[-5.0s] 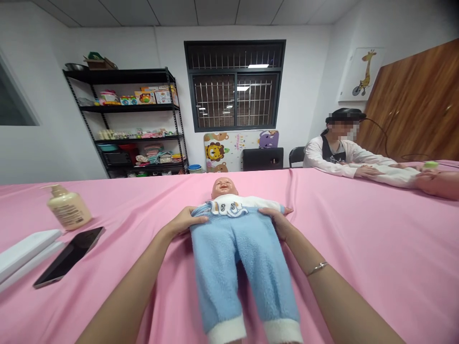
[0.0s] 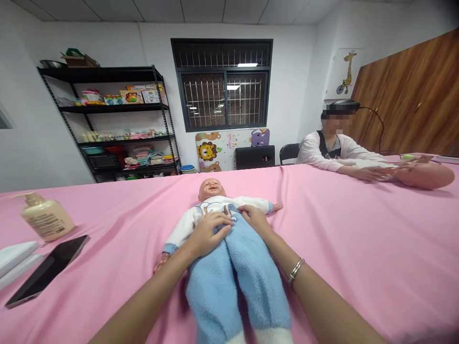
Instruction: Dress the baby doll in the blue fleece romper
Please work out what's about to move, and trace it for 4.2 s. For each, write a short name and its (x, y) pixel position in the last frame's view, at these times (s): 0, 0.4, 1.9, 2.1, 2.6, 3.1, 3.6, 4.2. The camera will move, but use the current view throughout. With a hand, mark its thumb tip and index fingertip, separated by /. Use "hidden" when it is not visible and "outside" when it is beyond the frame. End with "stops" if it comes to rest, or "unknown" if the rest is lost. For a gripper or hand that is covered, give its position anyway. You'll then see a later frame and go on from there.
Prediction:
baby doll in white top: (227, 224) (226, 223) (215, 227) (216, 227) (220, 227) (214, 230) (220, 228) (216, 225)
blue fleece romper: (231, 254) (230, 253) (223, 260) (224, 260) (227, 258) (224, 268) (228, 261) (222, 257)
left hand: (230, 227)/(236, 227) (228, 225)/(233, 228) (240, 211)/(244, 193) (241, 211)/(246, 194) (237, 215)/(243, 212) (252, 237)/(254, 229) (210, 196)/(212, 202) (208, 212)/(207, 215)
right hand: (243, 213)/(237, 210) (241, 214)/(239, 215) (255, 191)/(247, 192) (248, 194)/(237, 195) (245, 203)/(244, 209) (234, 195)/(232, 195) (232, 208)/(235, 199) (243, 196)/(228, 200)

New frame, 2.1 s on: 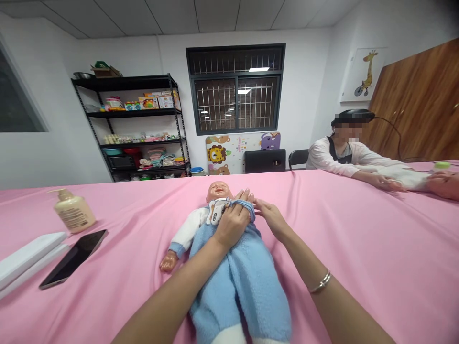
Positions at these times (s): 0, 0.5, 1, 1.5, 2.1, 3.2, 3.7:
left hand: (250, 214)/(255, 198) (246, 218)/(252, 216) (261, 242)/(263, 234) (219, 198)/(221, 204) (217, 213)/(216, 217) (217, 231)/(218, 227) (213, 221)/(216, 227)
right hand: (257, 198)/(246, 199) (254, 207)/(253, 212) (242, 198)/(240, 198) (241, 211)/(244, 202) (253, 200)/(237, 203) (231, 231)/(240, 226) (237, 219)/(244, 224)

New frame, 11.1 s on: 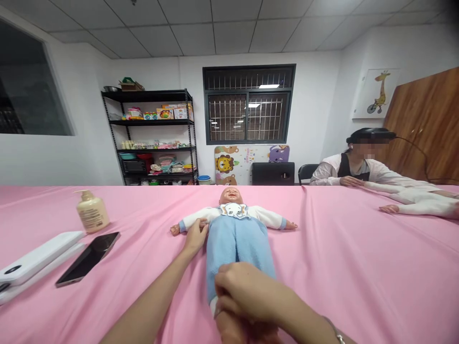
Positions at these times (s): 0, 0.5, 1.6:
baby doll in white top: (235, 226) (235, 226) (244, 270)
blue fleece romper: (237, 252) (236, 256) (248, 280)
left hand: (207, 225)/(208, 221) (214, 222)/(215, 224) (220, 265)/(225, 256)
right hand: (222, 309)/(225, 305) (228, 274)/(239, 278) unknown

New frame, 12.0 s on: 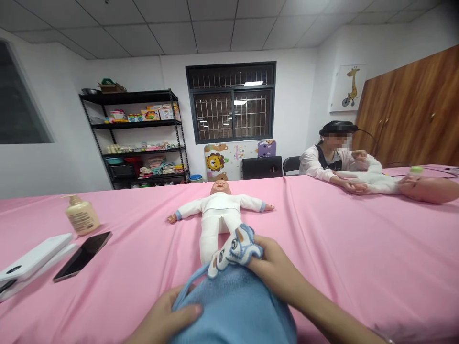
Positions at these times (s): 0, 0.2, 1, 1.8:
blue fleece romper: (233, 304) (227, 307) (230, 265) (231, 263)
left hand: (201, 307)/(210, 295) (209, 294)/(207, 275) (212, 230)/(212, 239) (209, 254)/(220, 236)
right hand: (232, 257)/(229, 255) (229, 287)/(226, 264) (235, 234)/(226, 231) (230, 238)/(220, 225)

